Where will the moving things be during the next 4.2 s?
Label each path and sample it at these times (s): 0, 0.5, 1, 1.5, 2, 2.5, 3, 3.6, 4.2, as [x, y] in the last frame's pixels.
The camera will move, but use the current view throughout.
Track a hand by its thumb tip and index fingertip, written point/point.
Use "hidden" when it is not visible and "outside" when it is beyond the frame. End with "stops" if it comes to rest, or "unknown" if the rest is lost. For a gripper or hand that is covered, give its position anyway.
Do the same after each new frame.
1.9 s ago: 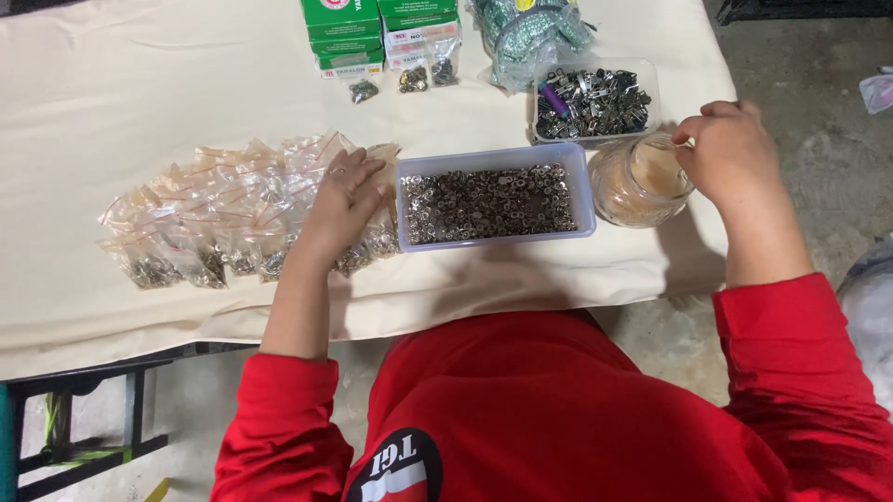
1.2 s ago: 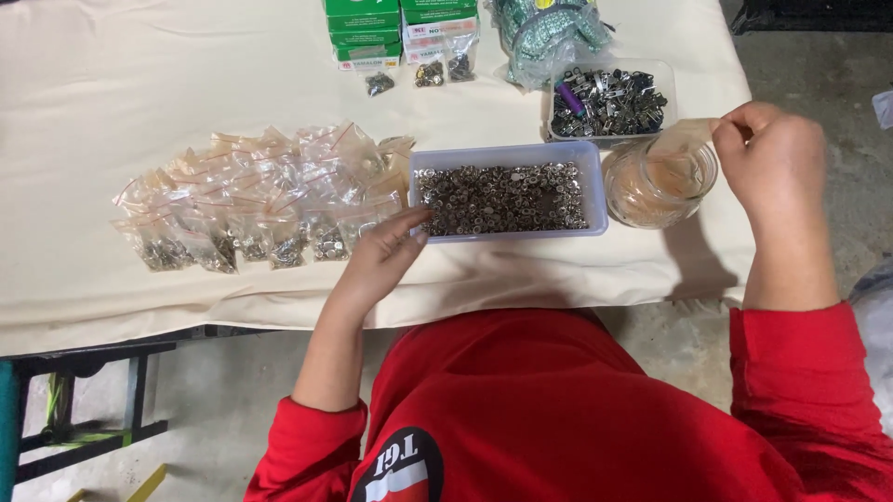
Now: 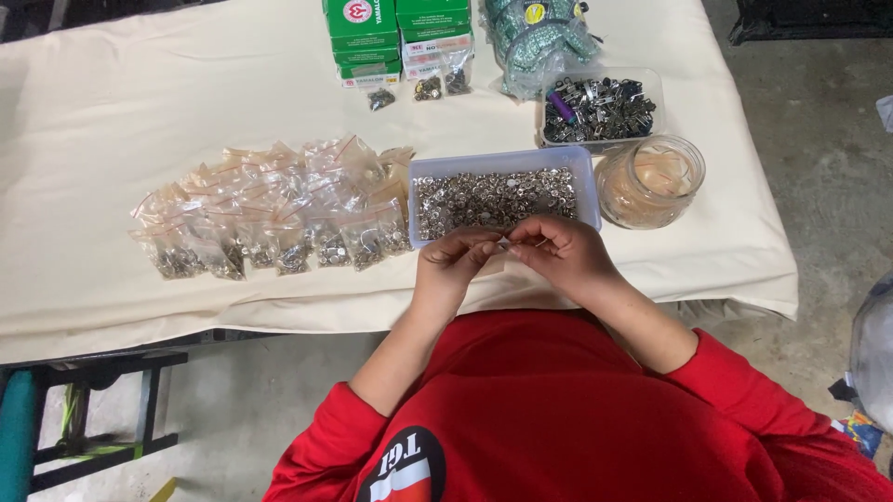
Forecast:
small clear zip bag: [495, 258] [497, 256] [499, 270] [486, 276] [483, 265] [494, 264] [491, 276] [442, 177] [434, 181]
left hand: [501, 244]/[500, 236] [499, 244]/[498, 238] [509, 262]/[518, 248] [496, 305]/[509, 255] [497, 301]/[504, 239] [490, 281]/[511, 243] [502, 298]/[520, 271] [460, 179]/[442, 152] [448, 178]/[428, 153]
right hand: [513, 250]/[511, 231] [520, 250]/[511, 234] [516, 273]/[506, 264] [522, 285]/[501, 279] [527, 269]/[499, 262] [512, 249]/[503, 251] [502, 288]/[505, 283] [485, 221]/[485, 181] [487, 230]/[493, 233]

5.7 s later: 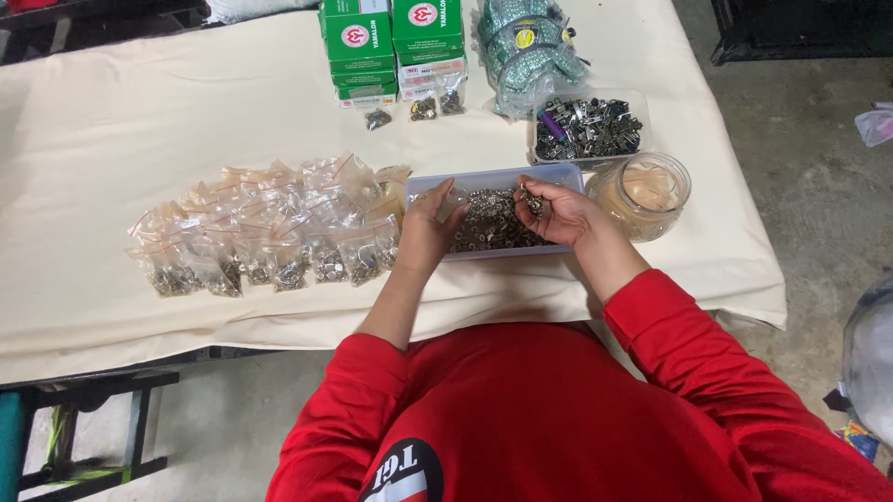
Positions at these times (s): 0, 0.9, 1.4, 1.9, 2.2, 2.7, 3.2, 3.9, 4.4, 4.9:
small clear zip bag: [449, 208] [460, 209] [461, 210] stops
handful of metal snap fasteners: [532, 204] [493, 197] [511, 190] [494, 185] [514, 190] [493, 185] [490, 181] [497, 194] [480, 197] [505, 192]
left hand: [468, 210]/[453, 179] [480, 218]/[471, 189] [478, 215]/[468, 188] [479, 216]/[471, 190] [476, 216]/[468, 190] [482, 216]/[474, 188] [481, 214]/[477, 190] [480, 217]/[476, 192] stops
right hand: [527, 186]/[520, 179] [478, 197]/[469, 192] [509, 191]/[497, 177] [487, 193]/[474, 185] [510, 181]/[499, 172] [490, 194]/[475, 184] [485, 197]/[475, 185] [485, 191]/[479, 184] [486, 198]/[476, 187] [503, 190]/[492, 178]

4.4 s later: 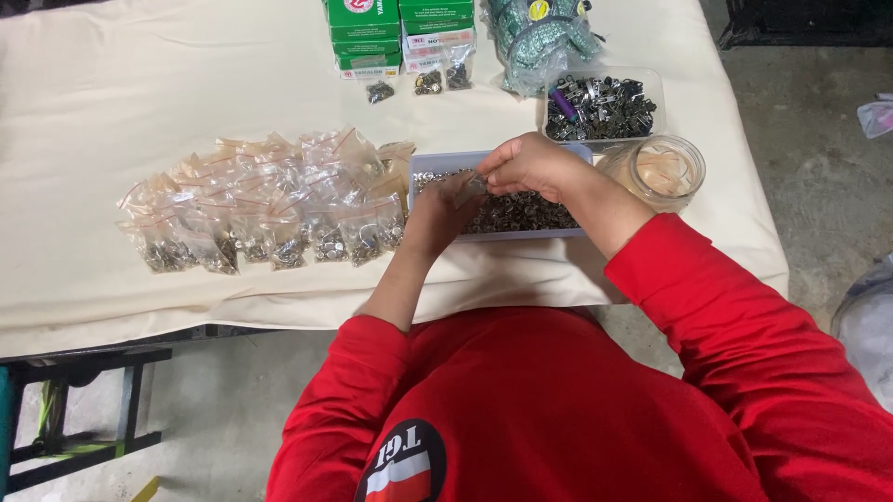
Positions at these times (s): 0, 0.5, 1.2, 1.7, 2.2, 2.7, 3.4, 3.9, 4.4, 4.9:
handful of metal snap fasteners: [486, 179] [513, 174] [490, 173] [502, 170] [508, 173] [487, 176] [499, 170] [489, 173] [502, 170] [505, 174]
right hand: [491, 180]/[481, 168] [511, 172]/[499, 159] [493, 180]/[482, 165] [504, 173]/[491, 159] [497, 166]/[484, 158] [493, 179]/[480, 168] [499, 178]/[483, 164] [493, 172]/[480, 162] [504, 173]/[489, 160] [498, 166]/[484, 153]

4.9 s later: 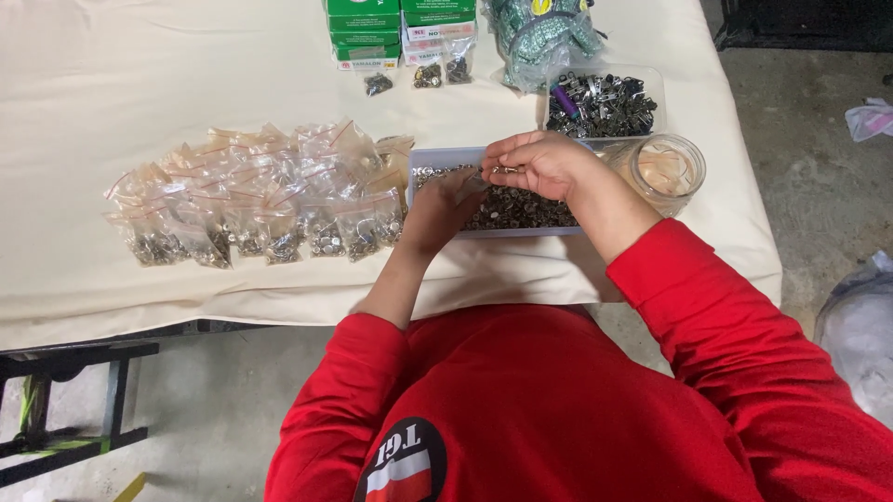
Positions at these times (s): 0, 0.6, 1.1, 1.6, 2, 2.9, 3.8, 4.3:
handful of metal snap fasteners: [507, 170] [489, 171] [492, 170] [490, 170] [486, 171] hidden hidden hidden
right hand: [499, 162]/[486, 149] [494, 178]/[478, 168] [498, 170]/[480, 158] [501, 167]/[486, 154] [494, 167]/[480, 156] [507, 166]/[483, 154] [519, 219]/[503, 187] [535, 184]/[521, 172]

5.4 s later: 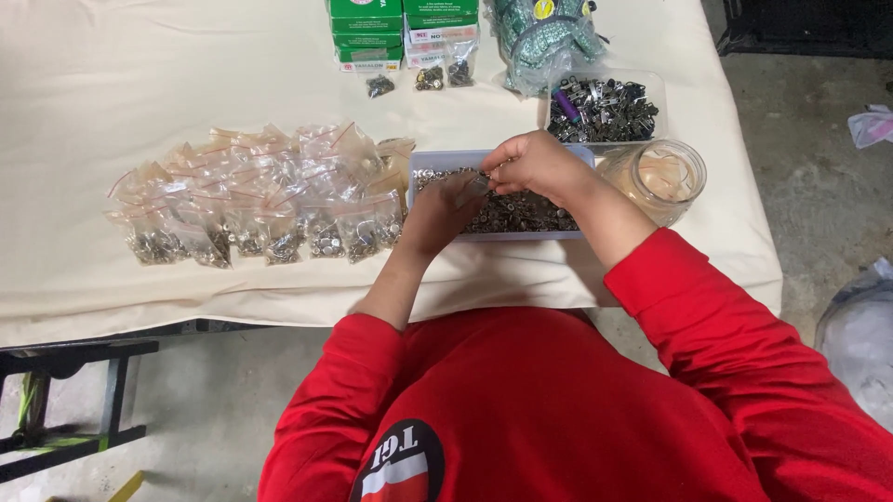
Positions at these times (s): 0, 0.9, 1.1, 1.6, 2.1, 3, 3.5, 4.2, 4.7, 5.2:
handful of metal snap fasteners: [493, 180] [492, 182] [515, 171] [493, 183] [505, 170] [496, 173] [491, 179] [489, 179] hidden hidden
right hand: [493, 174]/[485, 165] [488, 175]/[479, 166] [506, 159]/[495, 153] [486, 175]/[480, 167] [507, 171]/[494, 156] [499, 173]/[487, 162] [496, 180]/[476, 175] [495, 174]/[477, 166] [496, 174]/[471, 164] [491, 144]/[476, 142]

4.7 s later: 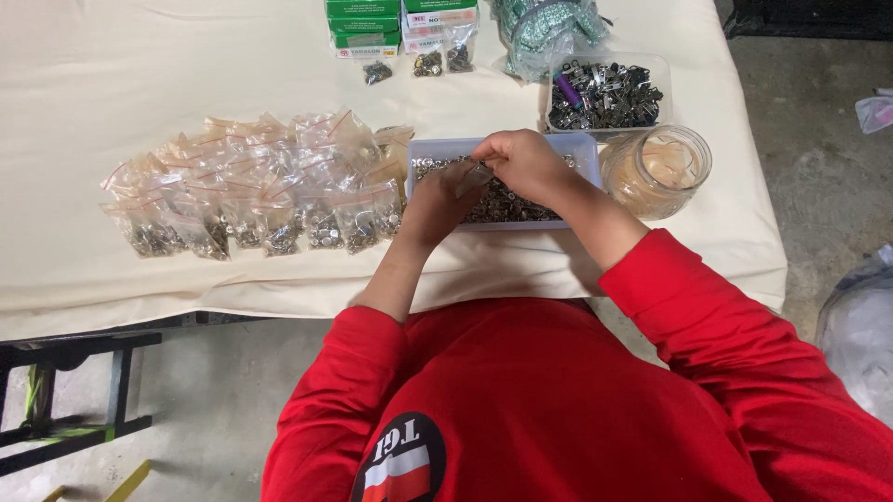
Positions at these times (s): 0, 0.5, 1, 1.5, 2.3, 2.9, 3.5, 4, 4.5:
small clear zip bag: [472, 179] [474, 177] [479, 183] [500, 180] [409, 158] [363, 132] [358, 125] stops
left hand: [485, 189]/[481, 162] [485, 187]/[480, 159] [491, 190]/[494, 162] [519, 209]/[517, 202] [408, 161]/[419, 159] [352, 146]/[356, 130] [347, 150]/[315, 119] [396, 187]/[389, 155] [493, 240]/[504, 212]
right hand: [498, 164]/[472, 154] [492, 133]/[477, 131] [499, 181]/[488, 174] [498, 153]/[491, 147] [537, 236]/[524, 214] [573, 246]/[559, 231] [665, 167]/[656, 157] [652, 176]/[643, 183] [709, 156]/[711, 155]

